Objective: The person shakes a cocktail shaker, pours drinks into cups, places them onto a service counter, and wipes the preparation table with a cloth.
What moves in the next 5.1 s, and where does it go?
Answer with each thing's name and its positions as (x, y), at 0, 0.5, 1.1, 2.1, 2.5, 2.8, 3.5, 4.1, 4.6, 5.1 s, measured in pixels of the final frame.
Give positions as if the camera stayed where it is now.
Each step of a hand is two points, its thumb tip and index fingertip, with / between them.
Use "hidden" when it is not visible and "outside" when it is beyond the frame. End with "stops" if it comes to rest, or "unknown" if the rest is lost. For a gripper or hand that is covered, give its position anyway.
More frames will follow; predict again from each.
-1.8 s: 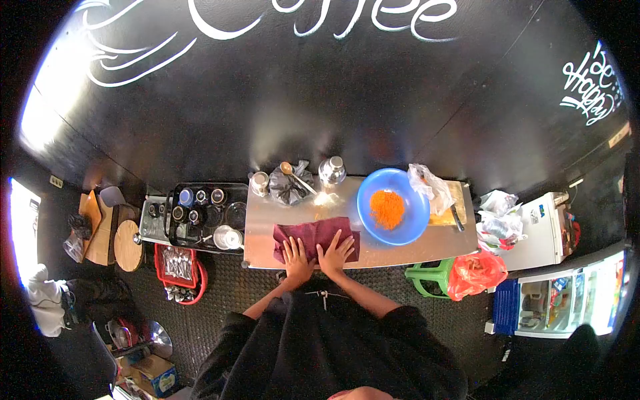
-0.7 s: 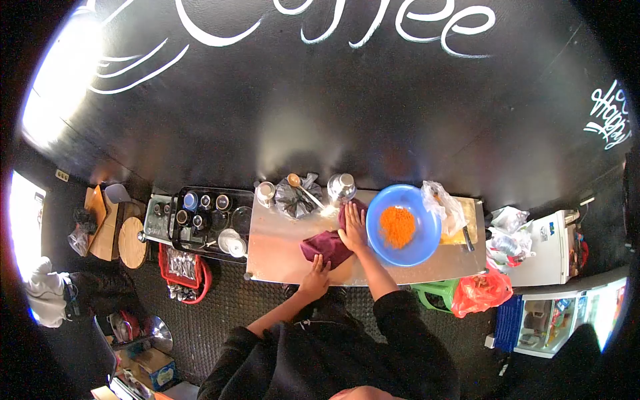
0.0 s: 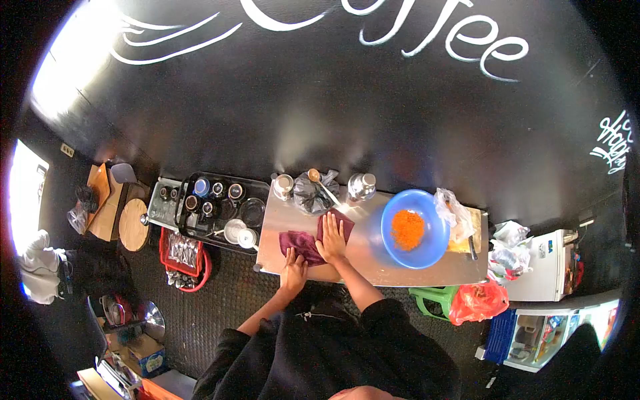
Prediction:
maroon cloth: (315, 241) (298, 244) (285, 240) (280, 248) (277, 255) (280, 259) (428, 275) (434, 267) (411, 276) (461, 269)
left hand: (306, 263)/(303, 259) (295, 270)/(292, 264) (289, 268)/(285, 263) (284, 277)/(281, 269) (260, 271)/(261, 268) (256, 266)/(257, 257) (278, 272)/(263, 253) (283, 276)/(266, 253) (293, 260)/(281, 246) (409, 269)/(418, 253)

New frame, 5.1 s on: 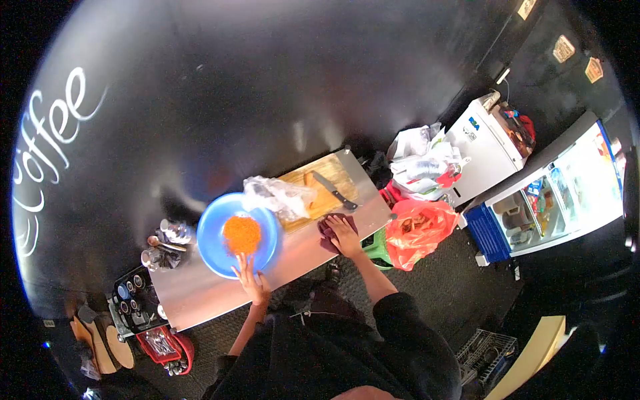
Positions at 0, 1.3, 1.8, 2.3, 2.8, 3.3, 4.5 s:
maroon cloth: (337, 232) (340, 224) (356, 221) (361, 203) (353, 210) (348, 213) (365, 203)
left hand: (258, 273)/(250, 256) (318, 217)/(320, 202) (340, 209)/(347, 195) (323, 211)/(328, 207) (337, 220)/(343, 210) (326, 225)/(325, 212) (340, 209)/(346, 197)
right hand: (331, 240)/(328, 219) (333, 239)/(328, 217) (359, 229)/(357, 218) (355, 215)/(356, 199) (343, 224)/(342, 206) (336, 215)/(355, 197) (364, 214)/(368, 195)

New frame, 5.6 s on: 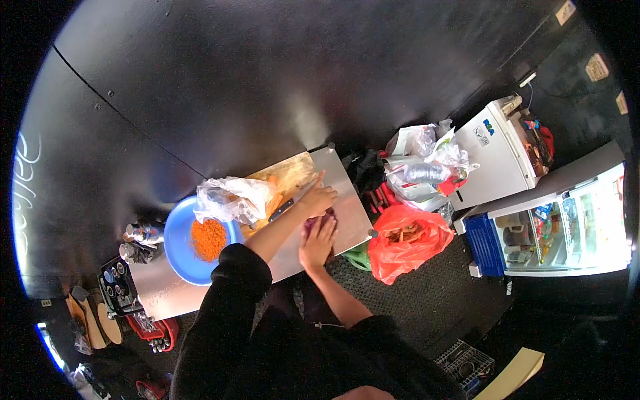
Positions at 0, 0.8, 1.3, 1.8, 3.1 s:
maroon cloth: (320, 227) (344, 222) (257, 261) (249, 270) (144, 298)
left hand: (322, 213)/(330, 200) (257, 236)/(259, 233) (226, 293)/(224, 286) (202, 287)/(208, 283) (198, 363)/(188, 356)
right hand: (306, 230)/(324, 216) (330, 234)/(341, 216) (251, 273)/(250, 253) (243, 274)/(240, 257) (147, 307)/(137, 299)

